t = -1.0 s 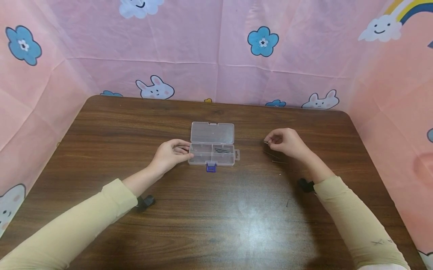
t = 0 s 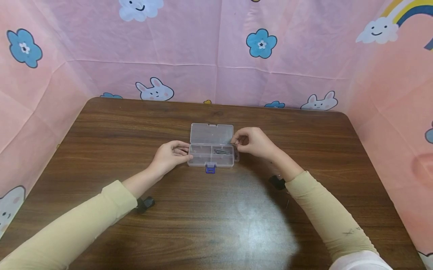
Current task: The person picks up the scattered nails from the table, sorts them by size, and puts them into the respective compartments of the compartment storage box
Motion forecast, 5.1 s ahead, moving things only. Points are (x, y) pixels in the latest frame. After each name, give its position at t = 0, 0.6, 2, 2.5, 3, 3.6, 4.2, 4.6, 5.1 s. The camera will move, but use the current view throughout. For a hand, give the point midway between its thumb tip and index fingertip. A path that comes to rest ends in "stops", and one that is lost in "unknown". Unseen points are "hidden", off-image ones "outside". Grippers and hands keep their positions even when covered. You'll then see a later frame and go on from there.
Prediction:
thin metal nail: (232, 145) (220, 147) (219, 151) (221, 151) hidden hidden hidden hidden hidden
right hand: (228, 144) (216, 147) (214, 150) (216, 149) (228, 145) (250, 143) (263, 151) (264, 155) (264, 156)

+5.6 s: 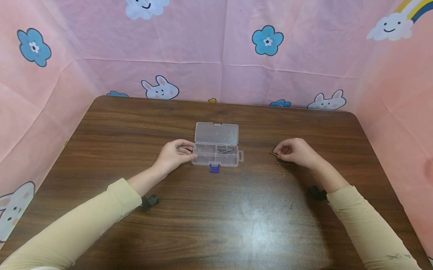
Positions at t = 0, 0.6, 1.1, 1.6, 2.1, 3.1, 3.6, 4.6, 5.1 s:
thin metal nail: (274, 154) (272, 152) (261, 149) (248, 145) (234, 145) (225, 149) (224, 150) hidden hidden
right hand: (270, 155) (267, 152) (256, 150) (244, 145) (231, 145) (221, 149) (220, 150) (231, 144) (247, 144)

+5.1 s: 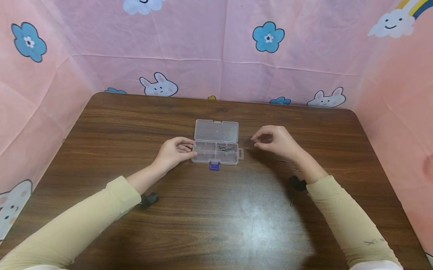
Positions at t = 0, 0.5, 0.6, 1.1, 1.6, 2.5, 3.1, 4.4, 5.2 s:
thin metal nail: (281, 160) (281, 160) (281, 160) (281, 160) (281, 160) (280, 159) (280, 158) (249, 146) (230, 144)
right hand: (247, 142) (259, 146) (261, 147) (268, 151) (273, 156) (275, 159) (274, 159) (245, 146) (225, 144)

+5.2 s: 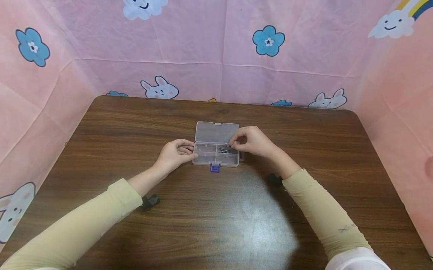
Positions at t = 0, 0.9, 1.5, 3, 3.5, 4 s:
right hand: (226, 146) (220, 150) (220, 150) (268, 153) (279, 160) (284, 167)

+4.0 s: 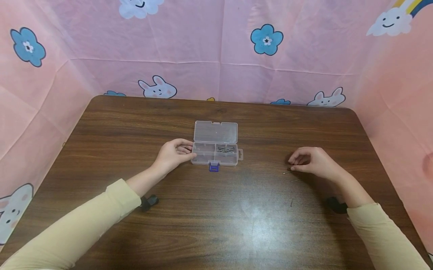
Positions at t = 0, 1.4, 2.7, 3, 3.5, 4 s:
thin metal nail: (289, 167) (286, 161) (242, 142) (233, 145) (226, 148) (226, 149)
right hand: (283, 166) (282, 161) (241, 142) (229, 145) (223, 148) (224, 148)

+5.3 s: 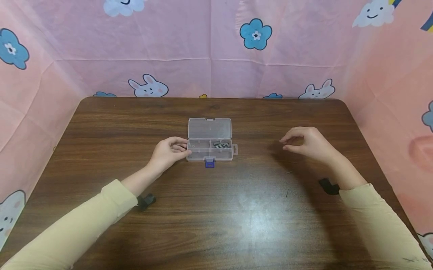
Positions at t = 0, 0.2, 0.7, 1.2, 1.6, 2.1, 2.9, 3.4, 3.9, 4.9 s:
thin metal nail: (292, 162) (292, 162) (292, 162) (292, 162) (293, 161) (295, 153) (275, 136) (254, 134) (235, 137) (221, 145)
right hand: (275, 145) (282, 147) (287, 154) (286, 162) (287, 161) (289, 152) (268, 136) (249, 134) (231, 136) (216, 144)

